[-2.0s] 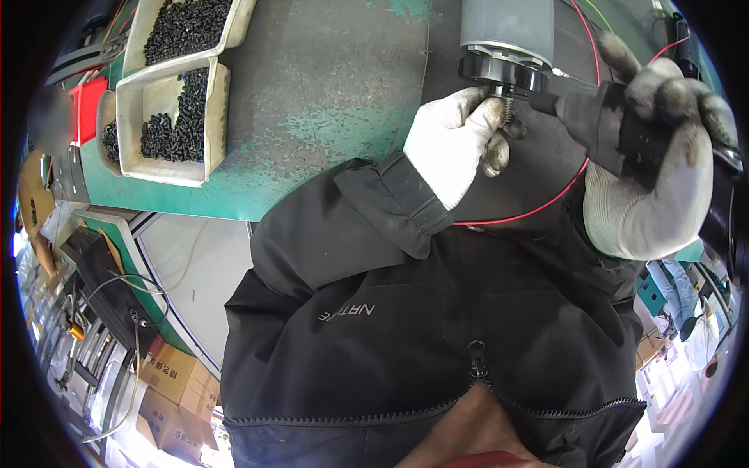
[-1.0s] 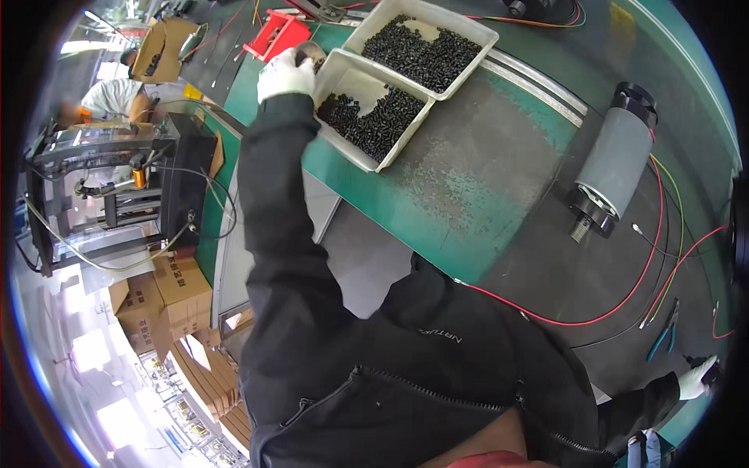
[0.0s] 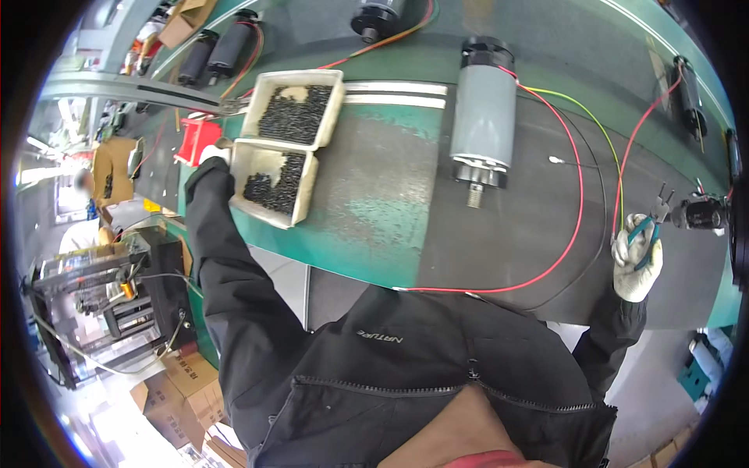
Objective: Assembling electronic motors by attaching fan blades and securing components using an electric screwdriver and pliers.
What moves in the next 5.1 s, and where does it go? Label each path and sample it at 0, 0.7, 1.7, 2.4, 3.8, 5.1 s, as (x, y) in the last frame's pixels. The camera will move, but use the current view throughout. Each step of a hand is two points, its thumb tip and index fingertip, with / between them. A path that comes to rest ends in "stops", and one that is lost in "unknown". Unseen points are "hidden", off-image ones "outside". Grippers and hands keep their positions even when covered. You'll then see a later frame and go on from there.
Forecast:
blue-handled pliers: (653, 220) (579, 207) (571, 180) (581, 68) (613, 231) hidden
grey motor with black fan and wires: (483, 115) (483, 115) (483, 115) (483, 115) (492, 237) (591, 27)
left hand: (227, 146)/(220, 152) (486, 186)/(493, 145) (474, 167)/(483, 141) (458, 200)/(457, 201) (495, 312)/(494, 231) (392, 252)/(393, 232)
right hand: (661, 238)/(639, 218) (602, 230)/(582, 165) (593, 195)/(563, 142) (565, 102)/(557, 80) (656, 238)/(611, 152) (598, 22)/(603, 32)

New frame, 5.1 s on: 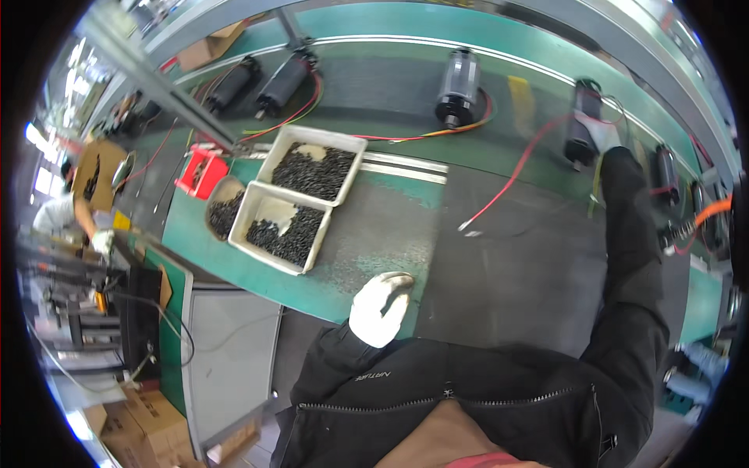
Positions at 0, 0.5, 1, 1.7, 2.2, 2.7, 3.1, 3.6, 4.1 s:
black and grey power screwdriver: (676, 234) (676, 234) (676, 234) (676, 234) (676, 234) (654, 250) (626, 283) (611, 276) (585, 275)
grey motor with black fan and wires: (583, 123) (617, 148) stops
grey motor with black fan and wires: (459, 88) (477, 86) (464, 74) (490, 191) (487, 208) stops
left hand: (410, 297)/(415, 279) (452, 220)/(446, 190) (480, 164)/(470, 160) (425, 289)/(424, 270) (327, 138)/(314, 132) (328, 136)/(318, 134) (316, 149)/(307, 139) (472, 270)/(491, 243) (491, 265)/(501, 265)
right hand: (590, 118)/(591, 126) (477, 107)/(461, 118) (424, 107)/(433, 111) (490, 269)/(490, 274) (680, 277)/(678, 266) (658, 256)/(649, 225) (645, 285)/(646, 244) (662, 275)/(657, 252) (640, 286)/(634, 265)

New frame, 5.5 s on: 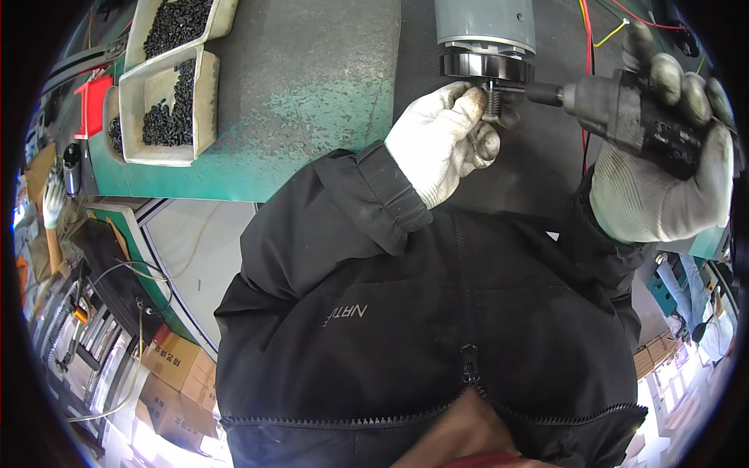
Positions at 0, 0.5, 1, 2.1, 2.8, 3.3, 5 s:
black and grey power screwdriver: (638, 119) (657, 134) (671, 147) hidden (700, 205) (645, 144) hidden
grey motor with black fan and wires: (485, 23) outside outside outside outside outside (483, 1)
left hand: (478, 93)/(487, 110) (462, 117)/(449, 89) (162, 102)/(156, 92) (531, 105)/(557, 100) (507, 106)/(537, 118) (490, 104)/(508, 134) (486, 115)/(464, 86)

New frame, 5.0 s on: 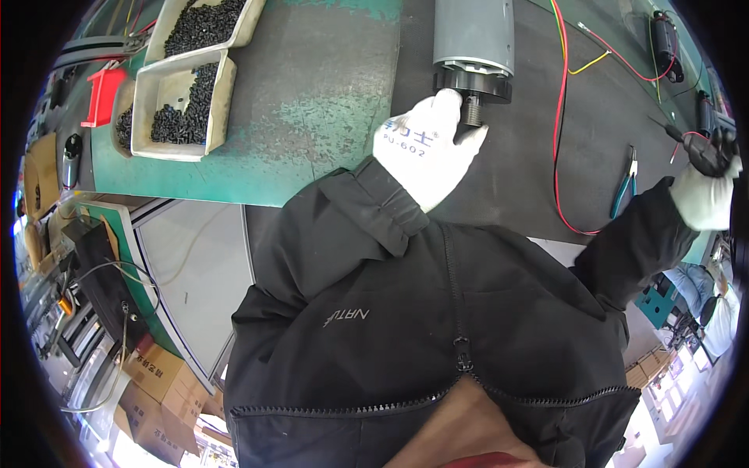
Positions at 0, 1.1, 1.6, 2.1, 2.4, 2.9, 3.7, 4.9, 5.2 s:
black and grey power screwdriver: (706, 154) (705, 138) stops
blue-handled pliers: (628, 181) (631, 150) (636, 146) (633, 147) (635, 151) (690, 86) (667, 55) (732, 212) (686, 124)
grey motor with black fan and wires: (474, 33) (479, 33) (479, 33) (479, 33) (479, 33) (479, 33) (479, 33) (550, 121) (532, 165)
left hand: (474, 130)/(455, 105) (133, 112)/(125, 114) (113, 121)/(116, 120) (116, 126)/(116, 118) (114, 123)/(116, 113) (520, 72)/(509, 30) outside (585, 233)/(646, 121) (578, 279)/(589, 159)

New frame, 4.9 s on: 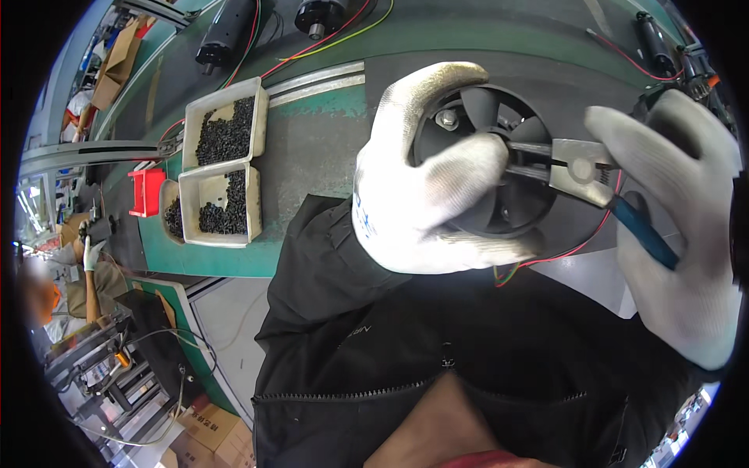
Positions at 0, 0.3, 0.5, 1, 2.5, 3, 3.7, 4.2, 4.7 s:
black and grey power screwdriver: (691, 84) (691, 84) (691, 84) (691, 84) (691, 84) (691, 84) (691, 84) (663, 87) (637, 143)
blue-handled pliers: (588, 173) (598, 104) (603, 108) (597, 128) stops
grey motor with black fan and wires: (486, 161) (481, 203) (478, 218) (533, 93) (615, 14) stops
grey motor with black fan and wires: (322, 14) (322, 14) (322, 14) (322, 14) outside outside (402, 72) stops
left hand: (516, 246)/(508, 141) (509, 285)/(480, 192) (486, 207)/(469, 110) (543, 180)/(550, 81) (512, 88)/(491, 80) (549, 222)/(537, 203) (235, 106)/(227, 97) (225, 112)/(221, 105) (418, 144)/(436, 123)
right hand: (639, 170)/(590, 93) (599, 101)/(574, 50) (601, 118)/(609, 94) (504, 138)/(502, 97) outside (481, 25)/(501, 39) (615, 121)/(593, 87) (650, 94)/(637, 64) unknown

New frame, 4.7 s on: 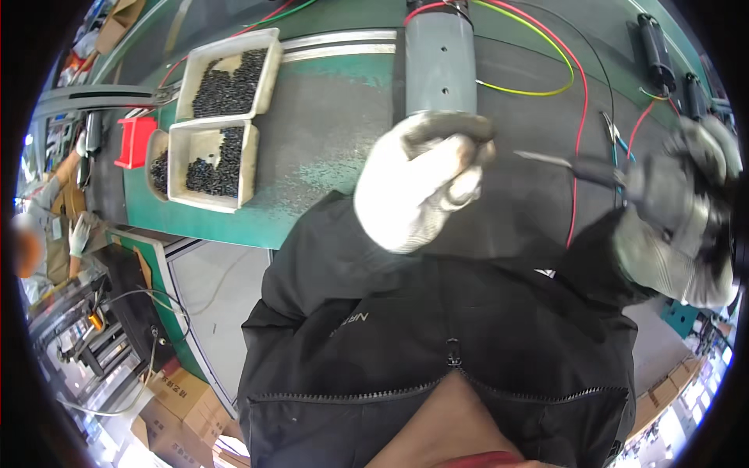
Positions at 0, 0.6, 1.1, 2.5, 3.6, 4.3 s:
black and grey power screwdriver: (667, 199) (618, 199) (597, 203) (564, 163) (648, 168) (625, 188)
grey motor with black fan and wires: (441, 61) (441, 61) (441, 61) (458, 97) (463, 78) (464, 76)
left hand: (459, 142)/(475, 121) (478, 177)/(490, 171) (470, 185)/(489, 199) (447, 151)/(471, 159) (479, 181)/(462, 162) (291, 131)/(286, 110)

